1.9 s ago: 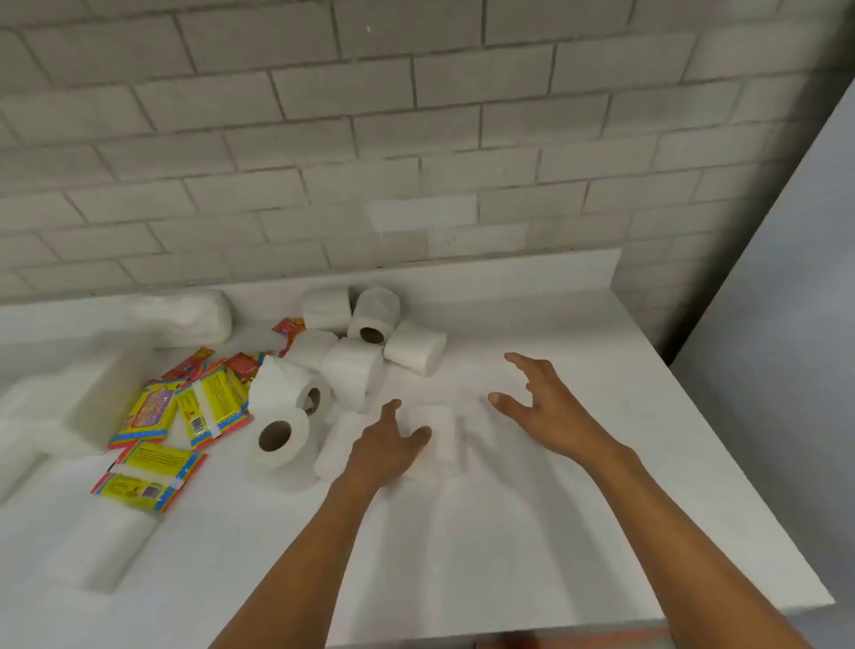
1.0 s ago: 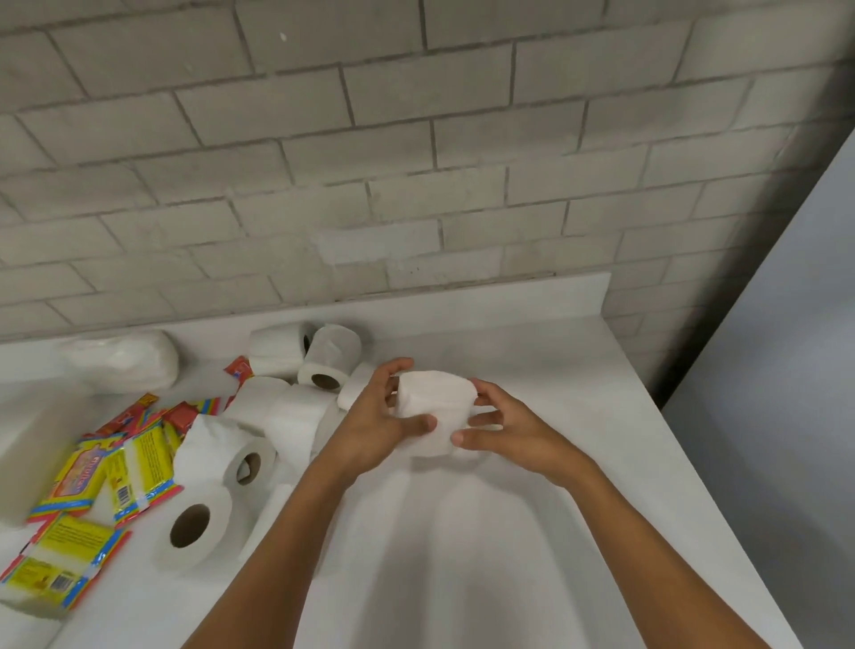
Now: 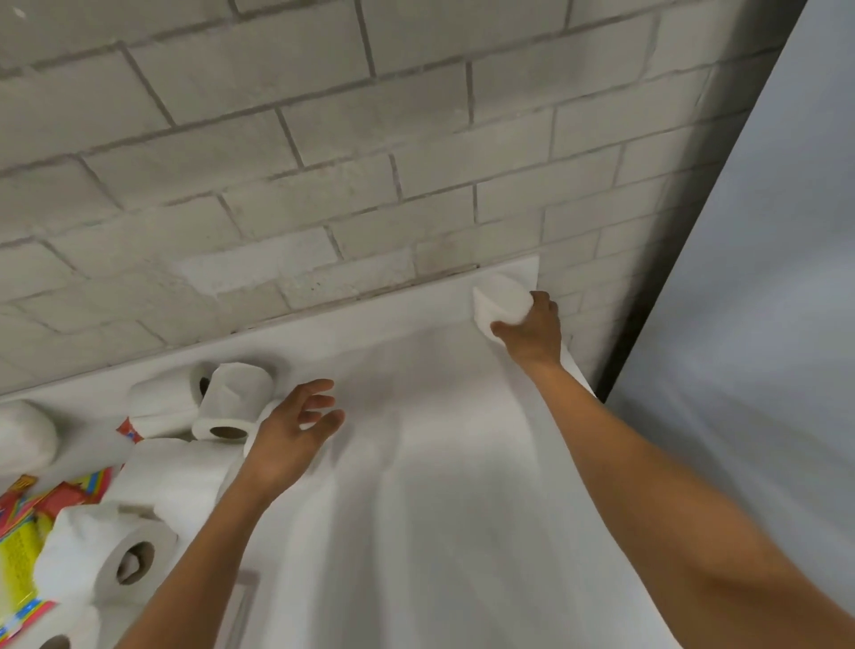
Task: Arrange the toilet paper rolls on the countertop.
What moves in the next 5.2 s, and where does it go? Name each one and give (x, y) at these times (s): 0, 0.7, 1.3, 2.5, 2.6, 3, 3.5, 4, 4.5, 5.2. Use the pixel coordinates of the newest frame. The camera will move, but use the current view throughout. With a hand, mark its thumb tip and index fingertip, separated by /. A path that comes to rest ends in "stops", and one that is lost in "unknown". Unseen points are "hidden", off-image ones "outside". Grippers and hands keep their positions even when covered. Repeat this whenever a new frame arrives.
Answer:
white coreless toilet paper roll: (501, 306) (518, 296) (516, 311) stops
white coreless toilet paper roll: (266, 423) (266, 423) (300, 434) (378, 449) (386, 439) (457, 341) (474, 311) (474, 308) (475, 318) (475, 318)
left hand: (343, 412)/(335, 385) (282, 421)/(271, 403) (296, 432)/(260, 421) (373, 446)/(365, 388) (376, 437)/(369, 382) (354, 427)/(344, 388) (320, 457)/(314, 427) (312, 456)/(307, 429) (256, 469)/(244, 442) (208, 607)/(176, 561)
right hand: (493, 327)/(523, 301) (504, 320)/(542, 302) (491, 372)/(521, 345) (384, 467)/(378, 413) (390, 459)/(387, 407) (450, 357)/(479, 325) (466, 331)/(497, 313) (458, 334)/(496, 318) (444, 373)/(492, 351) (355, 458)/(366, 424)

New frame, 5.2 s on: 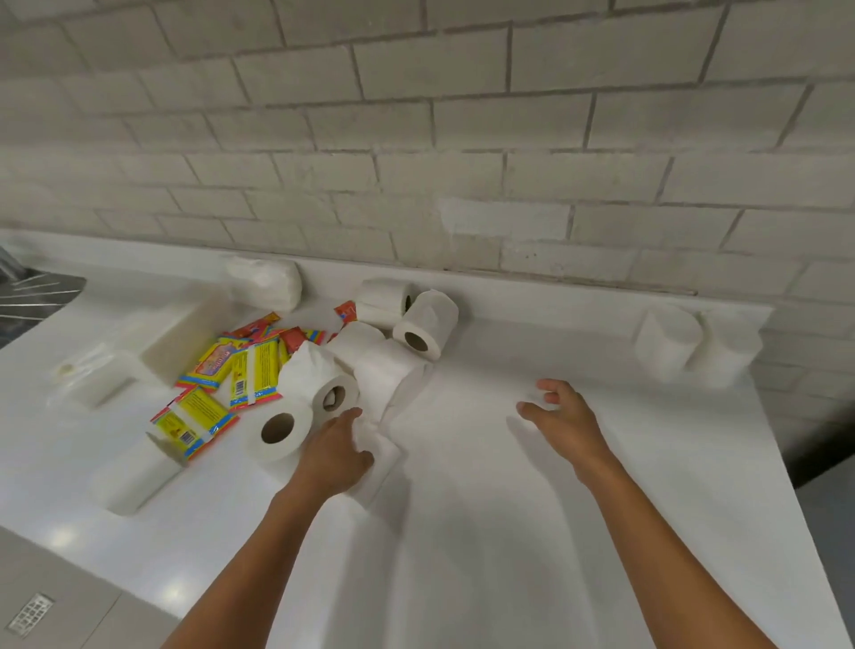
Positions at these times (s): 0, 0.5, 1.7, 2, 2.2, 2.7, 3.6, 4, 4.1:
white coreless toilet paper roll: (373, 464) (407, 457) (761, 294) (759, 298) (756, 301) (766, 306) stops
left hand: (372, 453)/(359, 411) (420, 459)/(395, 399) (507, 387)/(506, 354) (477, 383)/(479, 353) (468, 380)/(469, 353) (428, 349)/(429, 326) (368, 345)/(343, 319) (364, 343)/(332, 323) (366, 333)/(332, 316)
right hand: (519, 403)/(534, 383) (495, 426)/(507, 407) (736, 302)/(783, 292) (732, 308)/(787, 298) (727, 311)/(785, 302) (740, 316)/(844, 300) (566, 395)/(583, 366) (551, 402)/(569, 375) (546, 397)/(563, 372)

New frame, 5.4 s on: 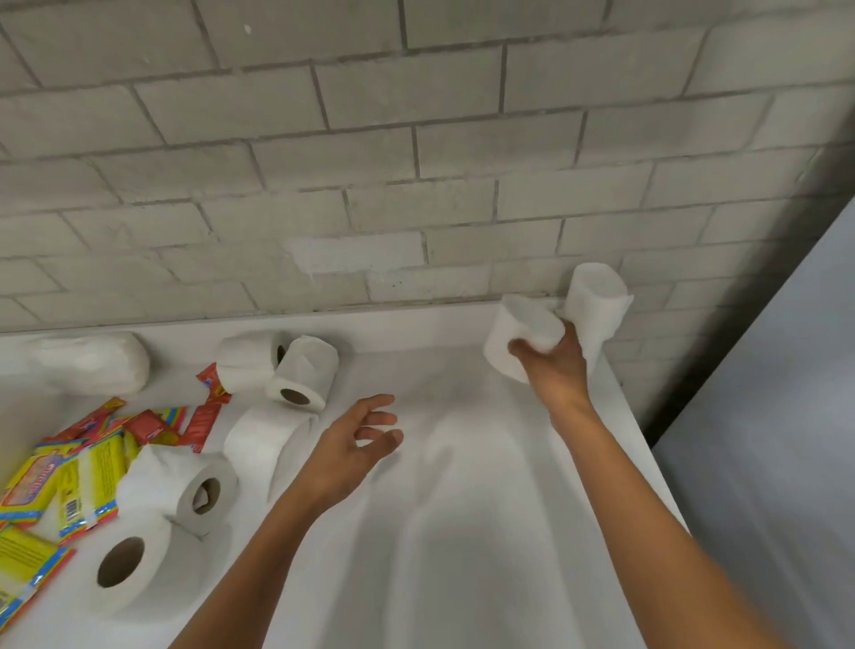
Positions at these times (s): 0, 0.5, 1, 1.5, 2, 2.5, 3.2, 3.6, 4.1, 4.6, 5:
white coreless toilet paper roll: (522, 337) (543, 293) (545, 300) stops
white coreless toilet paper roll with loose sheet: (270, 448) (270, 448) (270, 448) (270, 448) (282, 447) (292, 436) (405, 432) (471, 366) (480, 339) stops
left hand: (399, 431)/(394, 399) (348, 443)/(347, 418) (349, 448)/(346, 425) (287, 417)/(281, 400) (286, 414)/(252, 398) (300, 421)/(280, 397) (402, 433)/(398, 362) (375, 415)/(371, 379) (351, 438)/(347, 411) (343, 442)/(340, 416) (344, 447)/(340, 419)
right hand: (514, 338)/(545, 312) (529, 302)/(569, 280) (527, 309)/(567, 290) (521, 354)/(573, 335) (463, 416)/(494, 389) (393, 431)/(407, 415) (408, 436)/(415, 396) (471, 372)/(497, 347) (472, 352)/(505, 339) (469, 354)/(505, 341) (461, 368)/(508, 347)

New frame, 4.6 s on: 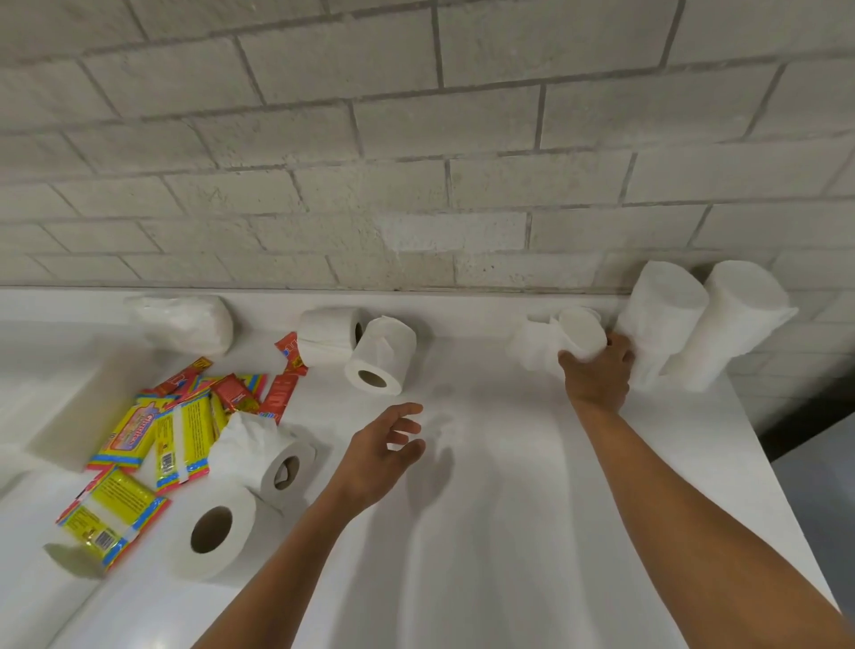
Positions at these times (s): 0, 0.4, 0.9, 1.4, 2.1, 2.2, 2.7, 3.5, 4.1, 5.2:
white coreless toilet paper roll: (47, 589) (47, 589) (47, 589) (47, 589) (47, 589) (47, 589) (69, 590) (148, 491) (437, 442) (591, 296)
left hand: (422, 439)/(420, 411) (424, 446)/(419, 414) (409, 457)/(405, 427) (347, 482)/(350, 452) (126, 511)/(134, 487) (88, 529)/(98, 500) (57, 588)/(39, 545) (135, 510)/(125, 451) (385, 463)/(376, 388) (406, 436)/(410, 404)
right hand: (561, 355)/(605, 344) (551, 370)/(606, 351) (552, 394)/(597, 369) (502, 424)/(520, 397) (279, 499)/(293, 463) (243, 515)/(253, 480) (178, 540)/(183, 504) (182, 537)/(240, 460) (419, 474)/(456, 417) (569, 311)/(621, 296)

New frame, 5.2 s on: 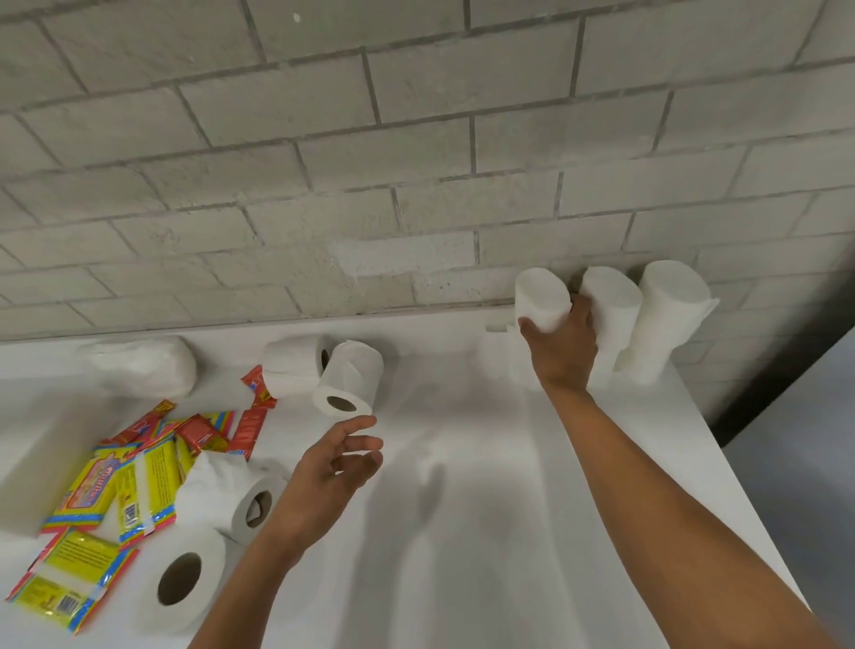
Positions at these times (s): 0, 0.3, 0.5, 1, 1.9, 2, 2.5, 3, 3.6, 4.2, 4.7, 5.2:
toilet paper roll with cardboard core: (349, 380) (349, 380) (349, 380) (349, 380) (354, 375) (358, 376) (370, 385) (381, 388) (438, 351) (442, 352) (442, 363) (442, 363)
toilet paper roll with cardboard core: (295, 367) (295, 367) (295, 367) (295, 367) (295, 367) (295, 367) (295, 367) (295, 367) (295, 367) (300, 362) (311, 363) (317, 357)
left hand: (375, 454)/(377, 422) (378, 456)/(380, 425) (379, 455)/(380, 424) (355, 448)/(358, 419) (363, 367)/(335, 340) (368, 372)/(339, 342) (371, 391)/(351, 342) (368, 406)/(367, 347) (304, 372)/(301, 338) (298, 380)/(291, 331) (307, 400)/(303, 334) (316, 389)/(298, 334)
right hand: (522, 318)/(568, 300) (513, 329)/(565, 301) (520, 340)/(567, 308) (521, 341)/(570, 309) (472, 398)/(511, 364) (459, 409)/(492, 375) (403, 400)/(437, 381) (371, 385)/(378, 355) (418, 357)/(460, 326) (416, 363)/(468, 336) (411, 405)/(478, 374) (396, 414)/(446, 382)

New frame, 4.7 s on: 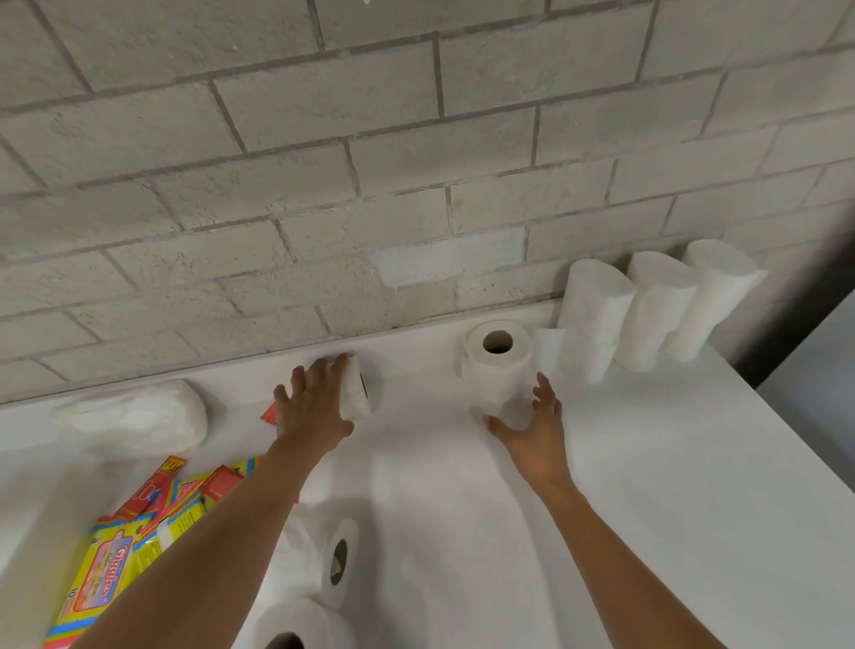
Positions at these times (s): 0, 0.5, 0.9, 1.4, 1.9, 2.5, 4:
toilet paper roll with cardboard core: (349, 388) (365, 380) (420, 391) (492, 385) (504, 307) (500, 312) (494, 318)
toilet paper roll with paper-stuffed core: (317, 557) (317, 557) (317, 557) (317, 557) (317, 557) (317, 557) (326, 504)
left hand: (354, 430)/(341, 358) (375, 416)/(342, 358) (442, 431)/(394, 363) (482, 455)/(418, 379) (411, 460)/(371, 409) (373, 473)/(334, 423) (339, 541)/(333, 456)
right hand: (481, 417)/(539, 374) (477, 429)/(515, 387) (443, 423)/(474, 366) (471, 404)/(501, 344) (480, 317)/(507, 275) (474, 332)/(513, 282) (401, 496)/(432, 442)

